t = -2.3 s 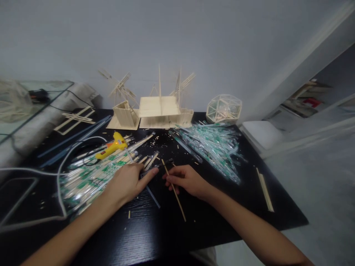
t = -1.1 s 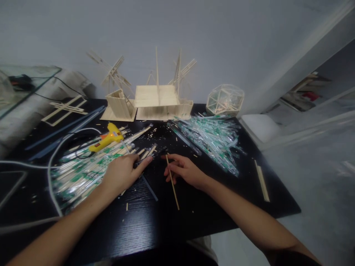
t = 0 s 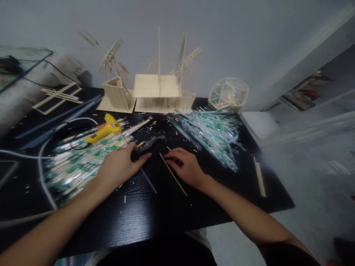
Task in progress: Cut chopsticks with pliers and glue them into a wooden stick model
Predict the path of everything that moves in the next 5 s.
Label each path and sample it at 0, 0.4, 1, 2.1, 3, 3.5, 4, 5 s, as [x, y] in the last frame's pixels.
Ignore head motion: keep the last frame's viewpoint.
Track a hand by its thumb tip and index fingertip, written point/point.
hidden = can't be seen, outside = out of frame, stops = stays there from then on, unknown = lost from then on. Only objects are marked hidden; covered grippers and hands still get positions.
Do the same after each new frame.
black cutting pliers: [146, 147] [147, 150] [136, 141] [141, 145] [146, 149] [142, 147] stops
cut wooden chopstick: [174, 174] [174, 174] [172, 163] [168, 161] stops
clear and green chopstick wrapper: hidden hidden [154, 165] [160, 176] [160, 181] stops
left hand: [148, 154]/[135, 154] [141, 157]/[134, 156] [149, 153]/[146, 157] [154, 156]/[149, 160] [154, 158]/[151, 163] [151, 155]/[142, 164] [150, 157]/[142, 166] [150, 156]/[145, 162]
right hand: [168, 161]/[164, 159] [165, 166]/[161, 167] [164, 165]/[160, 160] [158, 181]/[161, 180] [157, 183]/[160, 183] [159, 187]/[161, 187] stops

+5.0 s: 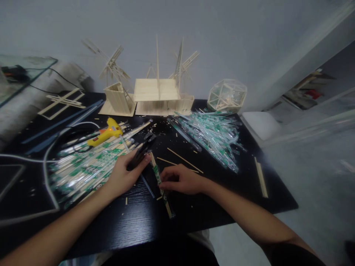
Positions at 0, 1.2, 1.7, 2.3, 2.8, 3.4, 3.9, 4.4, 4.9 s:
black cutting pliers: [141, 151] hidden [147, 156] [136, 146] [111, 129] [91, 123] [96, 123] [124, 138] [126, 138]
clear and green chopstick wrapper: [161, 185] [163, 158] [164, 168] [158, 159] [150, 152] [142, 146] [148, 153] [164, 176] [160, 155]
wooden chopstick: hidden [167, 160] [169, 175] [171, 162] [169, 143] [158, 139] [176, 131] [164, 154] [167, 145]
wooden chopstick: hidden [168, 160] [171, 175] [172, 162] [171, 143] [198, 143] [201, 132] [168, 146] [174, 140]
right hand: [159, 189]/[162, 187] [166, 164]/[164, 156] [170, 178]/[163, 168] [172, 160]/[170, 164] [172, 158]/[171, 162] [175, 148]/[178, 164] [181, 144]/[178, 152] [163, 171]/[161, 172] [164, 168]/[165, 172]

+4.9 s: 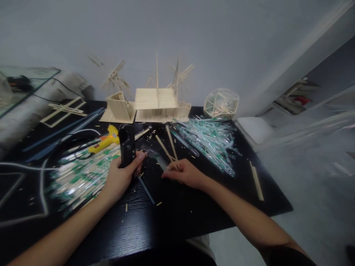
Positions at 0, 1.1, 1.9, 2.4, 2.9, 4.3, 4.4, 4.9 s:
black cutting pliers: [127, 145] [124, 144] [124, 143] [124, 143] [124, 142] [159, 167] stops
wooden chopstick: [166, 151] [155, 157] [156, 156] [151, 154] [162, 151] [188, 182] stops
wooden chopstick: [172, 146] [156, 159] [160, 159] [162, 162] stops
left hand: [145, 154]/[142, 158] [142, 152]/[139, 152] [139, 150]/[133, 154] unknown
right hand: [163, 173]/[164, 177] [168, 162]/[166, 165] [171, 161]/[168, 161] [170, 163]/[170, 163] [179, 151]/[178, 149] [173, 167]/[171, 169] stops

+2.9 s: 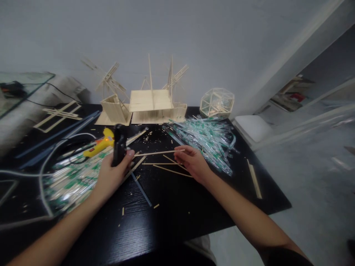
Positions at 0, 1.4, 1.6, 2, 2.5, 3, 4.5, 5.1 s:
black cutting pliers: [119, 145] [156, 169] [157, 168] [157, 168] [157, 167] [156, 167] [155, 168] [154, 168]
wooden chopstick: [158, 153] [184, 183] [184, 184] [184, 185] [183, 184] [184, 183] [182, 185] [180, 186]
left hand: [136, 152]/[130, 161] [149, 175]/[152, 167] [149, 176]/[153, 168] [149, 175]/[152, 170] [145, 177]/[147, 176] [146, 175]/[147, 172] [147, 175]/[144, 175] [148, 174]/[142, 175]
right hand: [176, 152]/[175, 150] [168, 169]/[167, 171] [168, 168]/[168, 172] [168, 168]/[169, 172] [167, 168]/[165, 172] [167, 168]/[168, 169] [166, 167]/[164, 174] [165, 167]/[163, 172]

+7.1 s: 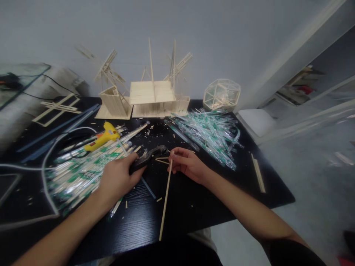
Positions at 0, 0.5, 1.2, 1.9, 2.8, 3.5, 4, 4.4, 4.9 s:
black cutting pliers: [146, 158] [138, 145] [103, 134] [104, 134] hidden [127, 139] [138, 134] [151, 130] [147, 142]
cut wooden chopstick: [169, 151] [169, 151] hidden hidden [175, 146] [172, 172] [164, 173] [165, 156] [162, 158]
wooden chopstick: [166, 197] [158, 195] [147, 146] [150, 161] hidden [152, 176] [157, 170] [163, 154] [161, 157]
wooden chopstick: [161, 158] [161, 158] [161, 158] [165, 152] [185, 154] stops
left hand: [143, 164]/[136, 167] [147, 152]/[137, 170] [132, 145]/[130, 142] [129, 141]/[126, 152] unknown
right hand: [170, 155]/[172, 157] [170, 156]/[172, 158] [173, 152]/[176, 152] [176, 156]/[174, 155] [179, 148]/[179, 150] [167, 162]/[166, 161] [159, 170]/[160, 167] [162, 157]/[160, 156] [159, 166]/[159, 168]

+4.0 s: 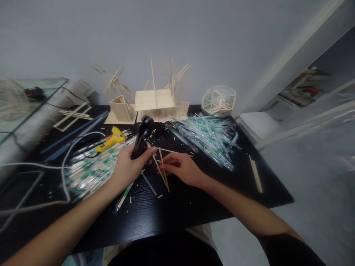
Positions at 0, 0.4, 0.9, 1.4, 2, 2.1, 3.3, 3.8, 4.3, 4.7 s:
black cutting pliers: [142, 137] [153, 132] [150, 143] [152, 146] [151, 147] [149, 144] [151, 152] [140, 142] [151, 149] [154, 154]
cut wooden chopstick: [164, 170] [165, 155] [163, 158] [163, 158] [163, 159] [163, 156] [163, 159] [166, 149] [171, 166] [173, 167]
wooden chopstick: [158, 168] [163, 153] [162, 157] [161, 157] [161, 158] [162, 154] [162, 158] [162, 149] [170, 154] hidden
left hand: [156, 148]/[151, 155] [164, 145]/[161, 146] [164, 153]/[161, 152] [163, 155]/[160, 154] [161, 155]/[159, 155] [149, 153]/[149, 143] [126, 166]/[137, 157] [126, 154]/[127, 143] [152, 156]/[143, 158] [151, 158]/[148, 162]
right hand: [160, 168]/[161, 166] [163, 157]/[161, 156] [161, 166]/[160, 167] [160, 166]/[161, 169] [159, 160]/[158, 166] [159, 160]/[154, 163] [157, 161]/[154, 164] [165, 154]/[159, 154] [173, 157]/[174, 156] [165, 155]/[165, 159]

